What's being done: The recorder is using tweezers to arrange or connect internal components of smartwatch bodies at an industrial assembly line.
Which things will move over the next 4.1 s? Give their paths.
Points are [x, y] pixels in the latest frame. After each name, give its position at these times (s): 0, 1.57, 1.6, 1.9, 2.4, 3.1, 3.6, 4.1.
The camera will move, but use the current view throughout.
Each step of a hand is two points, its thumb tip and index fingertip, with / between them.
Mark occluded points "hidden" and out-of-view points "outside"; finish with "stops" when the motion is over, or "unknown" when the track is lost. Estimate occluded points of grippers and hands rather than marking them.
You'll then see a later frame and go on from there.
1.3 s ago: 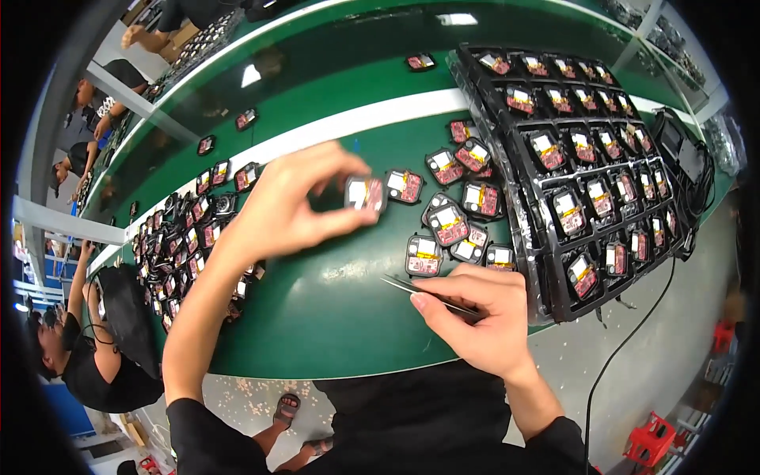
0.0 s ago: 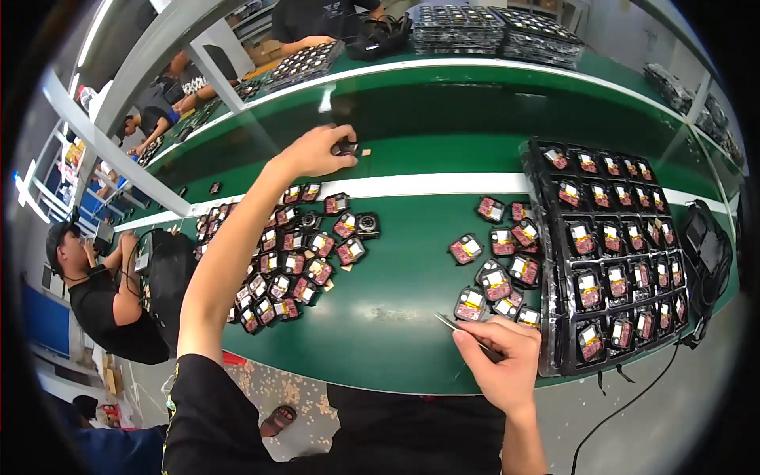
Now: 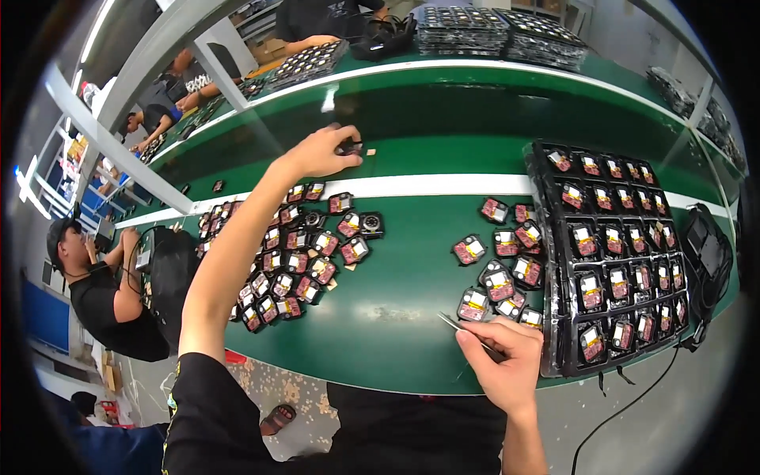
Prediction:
metal tweezers: [471, 336] [482, 333] [482, 334] [471, 333] [473, 332] [456, 341] [454, 341] [447, 338]
open black smartwatch body: [348, 147] [354, 268] [369, 284] [402, 303] [405, 303] [406, 318] stops
left hand: [355, 160]/[357, 142] [355, 281]/[371, 236] [377, 304]/[400, 256] [408, 344]/[420, 290] [393, 338]/[417, 288] [399, 356]/[413, 309] stops
right hand: [463, 334]/[464, 324] [472, 336]/[477, 324] [473, 336]/[477, 324] [465, 332]/[469, 320] [466, 334]/[470, 319] [458, 343]/[455, 333] [452, 341]/[450, 327] [450, 340]/[446, 323]

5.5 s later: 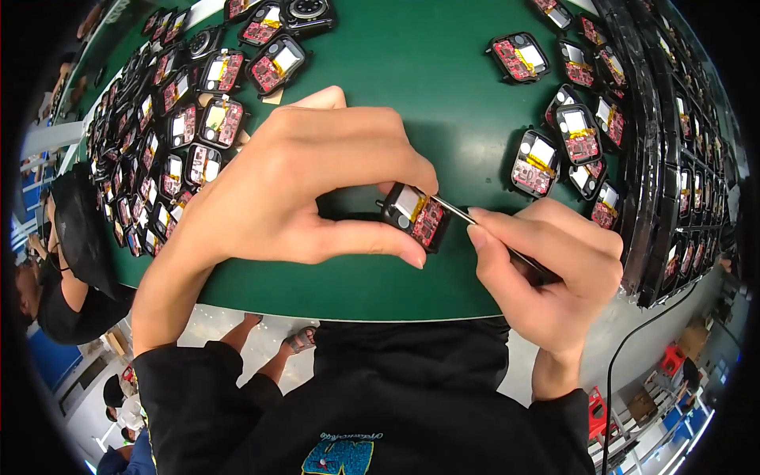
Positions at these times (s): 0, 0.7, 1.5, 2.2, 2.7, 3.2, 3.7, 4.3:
metal tweezers: [489, 235] [489, 236] [501, 219] [505, 243] [511, 239] [515, 231] [526, 226] [509, 225]
open black smartwatch body: [414, 216] [410, 211] [409, 200] outside [588, 5] stops
open black smartwatch body: hidden hidden hidden hidden hidden outside [390, 167] [413, 180]
left hand: [394, 268]/[416, 186] [390, 267]/[408, 175] [401, 233]/[419, 172] [552, 29]/outside [551, 4]/outside outside [403, 188]/[464, 103] [387, 228]/[416, 144]
right hand: [483, 233]/[483, 215] [482, 232]/[480, 216] [487, 216]/[490, 196] [488, 239]/[494, 220] [493, 232]/[502, 211] [498, 228]/[504, 209] [514, 228]/[524, 203] [505, 227]/[511, 204]

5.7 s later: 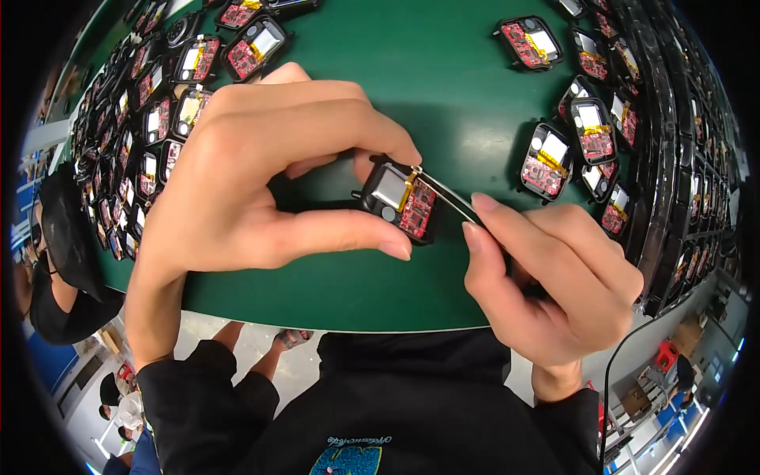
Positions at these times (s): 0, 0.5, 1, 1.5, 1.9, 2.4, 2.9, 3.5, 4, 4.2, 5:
metal tweezers: [473, 217] [485, 231] [484, 233] [489, 237] [479, 242] [471, 236] [469, 262] [482, 270] [488, 263] [484, 265] [503, 267]
open black smartwatch body: [399, 199] [395, 211] [396, 214] [397, 217] [397, 220] [401, 215] [416, 165] outside stops
open black smartwatch body: hidden hidden hidden hidden hidden outside outside outside hidden hidden [448, 98]
left hand: [370, 263]/[388, 154] [353, 275]/[383, 159] [360, 283]/[395, 166] [364, 281]/[387, 178] [369, 275]/[390, 178] [374, 262]/[399, 170] [380, 197]/[389, 118] [595, 25]/outside outside outside [396, 158]/[422, 51]
right hand: [480, 227]/[479, 199] [488, 230]/[486, 201] [486, 237]/[484, 210] [484, 235]/[480, 207] [483, 237]/[478, 217] [477, 242]/[481, 227] [461, 268]/[469, 243] [458, 268]/[466, 249] [468, 257]/[473, 238] [459, 266]/[469, 242] [479, 258]/[490, 233]

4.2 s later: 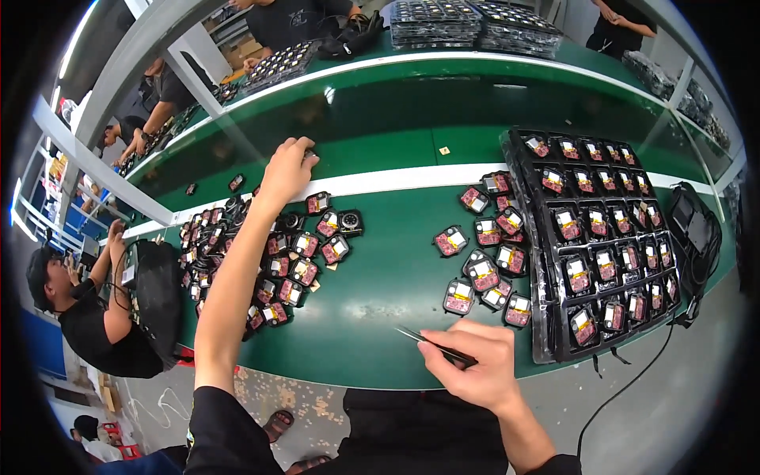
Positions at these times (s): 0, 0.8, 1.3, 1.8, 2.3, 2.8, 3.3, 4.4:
metal tweezers: [436, 346] [445, 345] [447, 342] [449, 333] [448, 332] [440, 329] [445, 334] [451, 332]
open black smartwatch body: [306, 156] [400, 276] [402, 276] [404, 318] [404, 317] [401, 316] [399, 320] [404, 317]
left hand: [314, 159]/[310, 146] [398, 303]/[406, 254] [395, 296]/[399, 261] [392, 347]/[409, 302] [391, 349]/[408, 301] [391, 345]/[403, 302] [385, 350]/[401, 305] [391, 347]/[410, 305]
right hand: [424, 348]/[425, 333] [434, 343]/[435, 328] [440, 340]/[440, 325] [450, 335]/[447, 324] [448, 335]/[443, 320] [443, 331]/[438, 316] [445, 337]/[440, 323] [448, 332]/[448, 324]

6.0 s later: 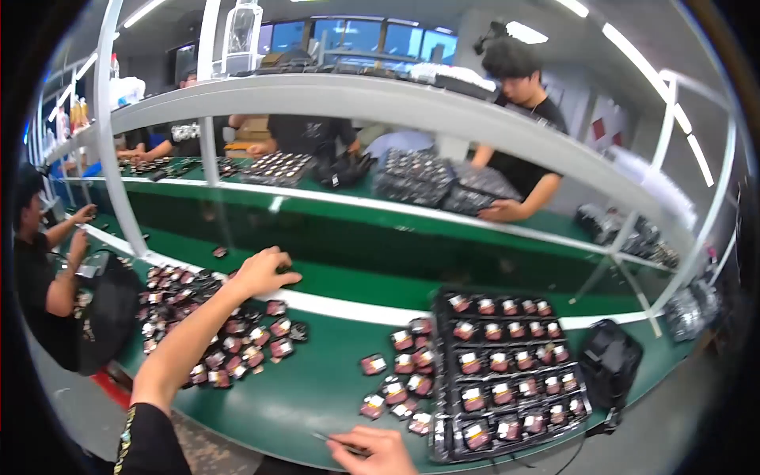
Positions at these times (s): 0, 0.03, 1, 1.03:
open black smartwatch body: [284, 270] [287, 274] [325, 376] [323, 377]
left hand: [297, 282]/[289, 268] [298, 283]/[290, 272] [317, 396]/[328, 357] [315, 395]/[327, 359]

